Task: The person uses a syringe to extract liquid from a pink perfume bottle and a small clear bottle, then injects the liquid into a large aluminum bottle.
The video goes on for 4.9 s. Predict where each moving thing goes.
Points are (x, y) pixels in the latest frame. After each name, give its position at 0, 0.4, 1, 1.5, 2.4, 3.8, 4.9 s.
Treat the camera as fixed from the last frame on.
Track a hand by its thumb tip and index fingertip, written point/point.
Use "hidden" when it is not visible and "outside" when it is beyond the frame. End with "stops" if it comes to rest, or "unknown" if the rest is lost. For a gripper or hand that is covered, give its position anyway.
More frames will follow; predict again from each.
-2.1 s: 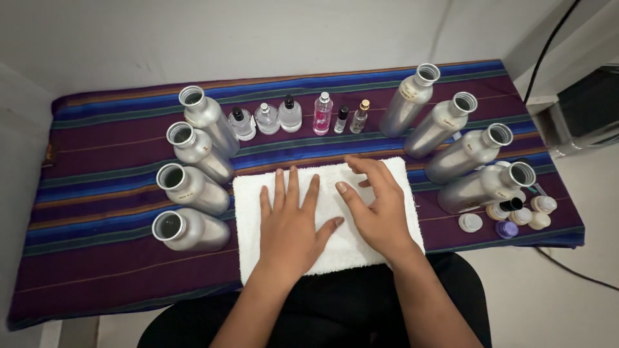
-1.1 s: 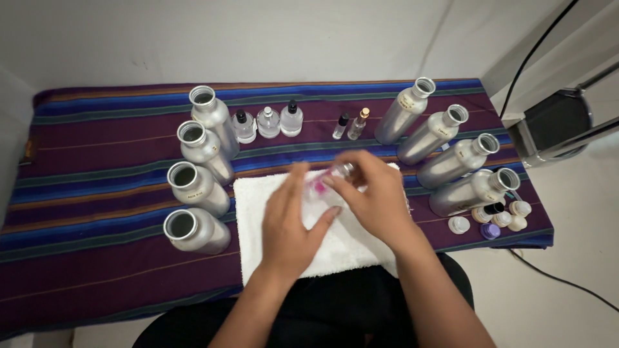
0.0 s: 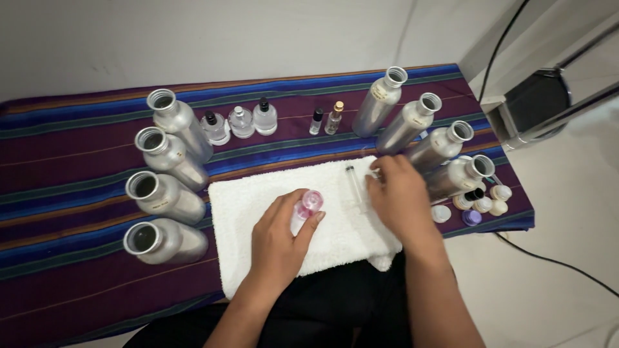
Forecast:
pink perfume bottle: (307, 210) (309, 211) (319, 194) stops
silver spray pump with tube: (374, 174) (383, 185) stops
clear plastic syringe: (357, 189) (357, 189) (357, 189) (357, 189) (374, 200) (371, 232) (392, 212)
large aluminum bottle: (457, 178) (457, 178) (457, 178) (352, 231) (334, 233) (324, 232) (307, 222)
left hand: (321, 215)/(306, 192) (316, 220)/(304, 197) (316, 211)/(290, 180) (362, 246)/(335, 199) (329, 246)/(324, 212) (312, 235)/(315, 210) (306, 231)/(299, 201)
right hand: (370, 180)/(375, 169) (482, 165)/(523, 149) (451, 192)/(513, 145) (356, 257)/(393, 173) (404, 197)/(385, 179) (408, 246)/(361, 237) (468, 220)/(434, 199)

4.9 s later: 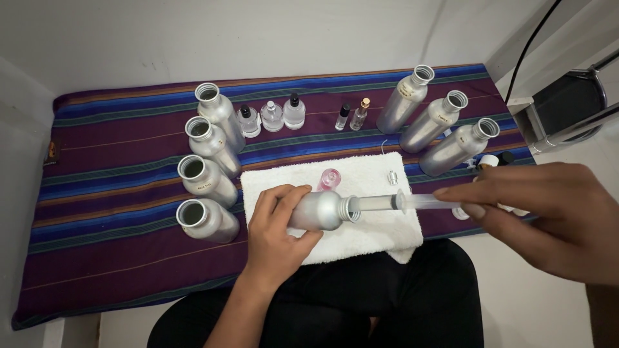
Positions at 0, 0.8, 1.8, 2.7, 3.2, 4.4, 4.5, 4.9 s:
pink perfume bottle: (329, 181) (329, 181) (329, 181) (329, 181) (329, 181) (322, 214) stops
clear plastic syringe: (397, 202) (402, 207) (368, 224) (366, 226) (413, 205) (400, 208) stops
large aluminum bottle: (314, 211) (310, 203) (284, 177) stops
left hand: (313, 220)/(307, 190) (314, 214)/(304, 183) (340, 230)/(335, 201) (336, 226)/(337, 211) (348, 204)/(315, 167) (323, 223)/(331, 203) stops
right hand: (471, 211)/(438, 190) (484, 227)/(445, 198) (430, 234)/(413, 220) (463, 213)/(364, 216) (515, 210)/(415, 196) (489, 193)/(400, 195) (487, 190)/(399, 195) (484, 189)/(402, 197)

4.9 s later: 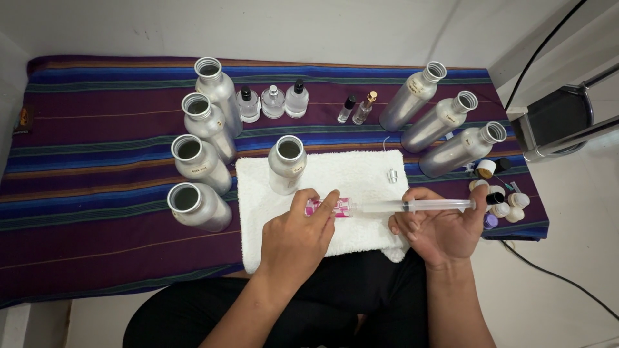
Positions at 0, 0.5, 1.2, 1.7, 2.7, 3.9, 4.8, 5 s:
pink perfume bottle: (329, 207) (330, 208) (330, 209) (331, 210) (346, 202) stops
clear plastic syringe: (404, 206) (401, 207) (397, 209) (395, 210) (373, 194) stops
large aluminum bottle: (287, 164) (287, 164) (287, 164) (287, 164) (287, 164) (385, 263) (504, 201) (506, 202)
left hand: (325, 216)/(336, 198) (326, 217)/(336, 198) (326, 217)/(336, 199) (327, 219)/(337, 200) (348, 224)/(331, 187) (380, 276)/(374, 218) (328, 216)/(312, 178) (352, 235)/(327, 183)
right hand: (487, 192)/(405, 194) (478, 192)/(405, 197) (457, 193)/(405, 201) (441, 198)/(406, 205) (359, 215)/(360, 196) (404, 259)/(388, 222) (499, 180)/(511, 170) (497, 180)/(511, 168)

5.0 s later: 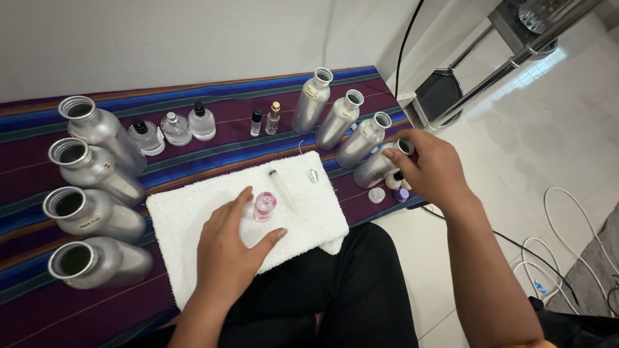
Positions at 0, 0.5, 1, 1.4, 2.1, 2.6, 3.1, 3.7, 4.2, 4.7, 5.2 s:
pink perfume bottle: (264, 206) (254, 205) (261, 188) stops
clear plastic syringe: (282, 190) (282, 190) (282, 190) (282, 190) (282, 190) (312, 183) (315, 201) (318, 211) (307, 216) (288, 223) (286, 228)
large aluminum bottle: (361, 141) (361, 141) (361, 147) (319, 203) (270, 226) (245, 239) (240, 232) stops
left hand: (281, 231)/(249, 189) (261, 213)/(248, 194) (273, 217)/(228, 184) (309, 245)/(279, 207) (282, 235)/(261, 207) (250, 240)/(234, 217) (240, 233)/(230, 211) (233, 231)/(228, 208) stops
right hand: (387, 152)/(396, 140) (376, 136)/(386, 112) (370, 143)/(379, 125) (338, 209)/(336, 186) (305, 216)/(298, 187) (329, 210)/(312, 191) (335, 207)/(334, 201) (340, 220)/(337, 216) (336, 221)/(331, 219) (323, 227)/(303, 222) (355, 228)/(305, 225)

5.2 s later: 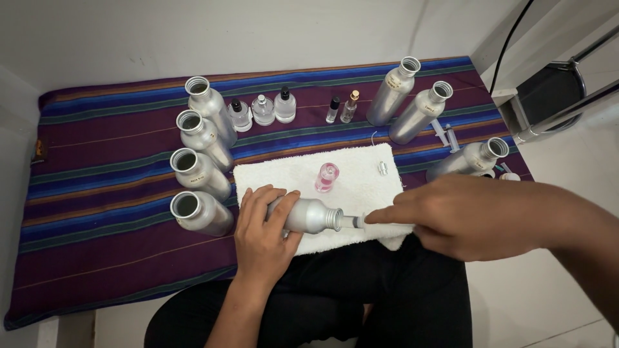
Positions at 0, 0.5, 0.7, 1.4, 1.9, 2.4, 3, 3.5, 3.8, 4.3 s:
pink perfume bottle: (326, 177) (326, 177) (326, 177) (326, 177) (326, 177) (326, 177) (326, 177) (335, 196) stops
clear plastic syringe: (352, 221) (351, 210) (366, 183) (387, 192) (359, 217) (373, 219) (413, 200) (390, 189) (374, 188) (356, 183)
large aluminum bottle: (304, 215) (300, 209) (289, 191) (277, 177) stops
left hand: (298, 214)/(296, 196) (299, 213)/(291, 190) (294, 203)/(282, 175) (306, 204)/(247, 172) (331, 214)/(332, 210) (341, 211)/(345, 205) (339, 195)/(316, 166) (339, 206)/(328, 187) stops
right hand: (421, 235)/(366, 222) (410, 212)/(375, 207) (445, 186)/(409, 173) (443, 214)/(431, 196) (413, 231)/(399, 217) (469, 214)/(369, 207) (530, 203)/(415, 192) (504, 162)/(391, 182) (481, 147)/(379, 178) (417, 129)/(359, 179)

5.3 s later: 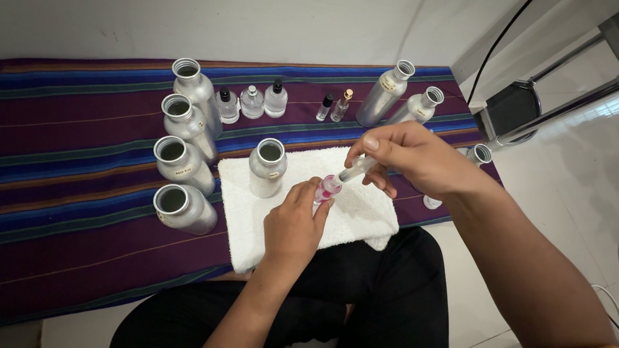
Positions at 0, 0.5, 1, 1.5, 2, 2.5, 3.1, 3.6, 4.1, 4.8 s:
pink perfume bottle: (327, 190) (326, 191) (324, 185) (331, 179) (331, 179) (331, 179) (331, 179) (317, 187) (307, 185) (307, 185)
large aluminum bottle: (268, 168) (268, 168) (268, 168) (268, 168) (298, 187) (430, 177) (434, 143) stops
left hand: (327, 203)/(317, 182) (328, 203)/(317, 183) (327, 196)/(315, 177) (299, 186)/(239, 162) (312, 201)/(285, 163) (328, 226)/(284, 169) (324, 205)/(300, 166) (318, 200)/(307, 178) (322, 209)/(301, 171) (197, 214)/(145, 196)
right hand: (365, 141)/(344, 164) (351, 156)/(349, 170) (362, 182)/(357, 163) (351, 201)/(351, 182) (362, 198)/(364, 161) (440, 169)/(445, 152) (438, 129)/(453, 120) (374, 183)/(376, 158) (334, 206)/(331, 187) (331, 198)/(342, 185)

